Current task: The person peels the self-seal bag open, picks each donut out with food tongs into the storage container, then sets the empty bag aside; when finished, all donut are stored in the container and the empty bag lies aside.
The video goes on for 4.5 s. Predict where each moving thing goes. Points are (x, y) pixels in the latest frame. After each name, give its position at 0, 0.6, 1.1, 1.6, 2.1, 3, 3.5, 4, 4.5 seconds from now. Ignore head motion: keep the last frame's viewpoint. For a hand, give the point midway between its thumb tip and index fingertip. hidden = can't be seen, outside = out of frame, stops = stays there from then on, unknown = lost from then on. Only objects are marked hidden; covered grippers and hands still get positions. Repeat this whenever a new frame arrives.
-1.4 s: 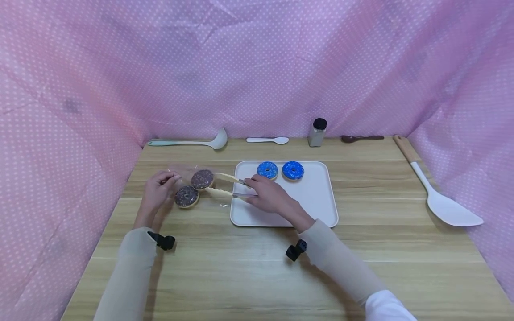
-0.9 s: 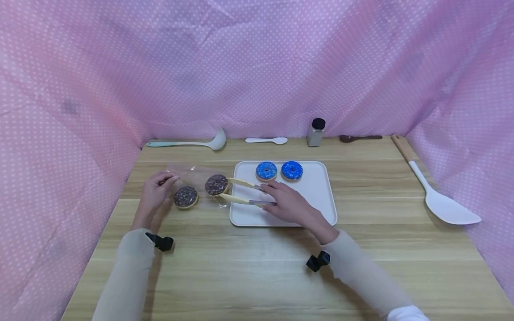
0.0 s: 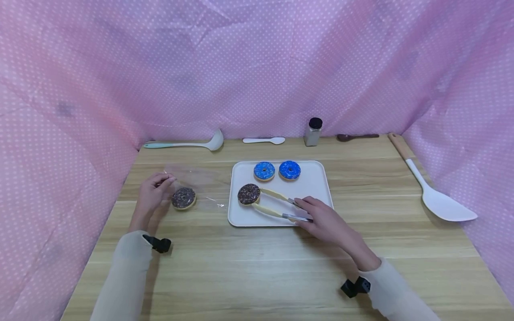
food tongs with cream tips: (283, 207) (294, 209) (294, 206) (269, 188) (247, 184) (227, 188) (223, 188) (218, 190) (216, 192)
chocolate sprinkle donut: (249, 194) (260, 194) stops
right hand: (293, 213) (305, 214) (305, 211) (276, 192) (253, 186) (234, 190) (230, 188) (224, 191) (223, 193)

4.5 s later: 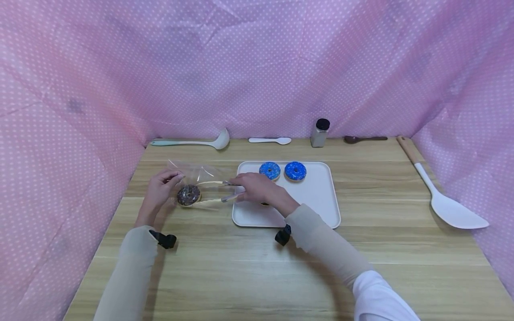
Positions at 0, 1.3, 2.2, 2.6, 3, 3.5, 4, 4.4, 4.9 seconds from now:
food tongs with cream tips: (222, 192) (247, 188) (300, 186) (322, 194) (332, 200) (331, 206) (336, 208) (350, 192) (370, 183)
chocolate sprinkle donut: (189, 195) (210, 187) (259, 178) (281, 182) (294, 188) (292, 195) stops
right hand: (229, 192) (255, 189) (312, 191) (334, 197) (346, 206) (345, 211) (348, 213) (358, 198) (372, 190)

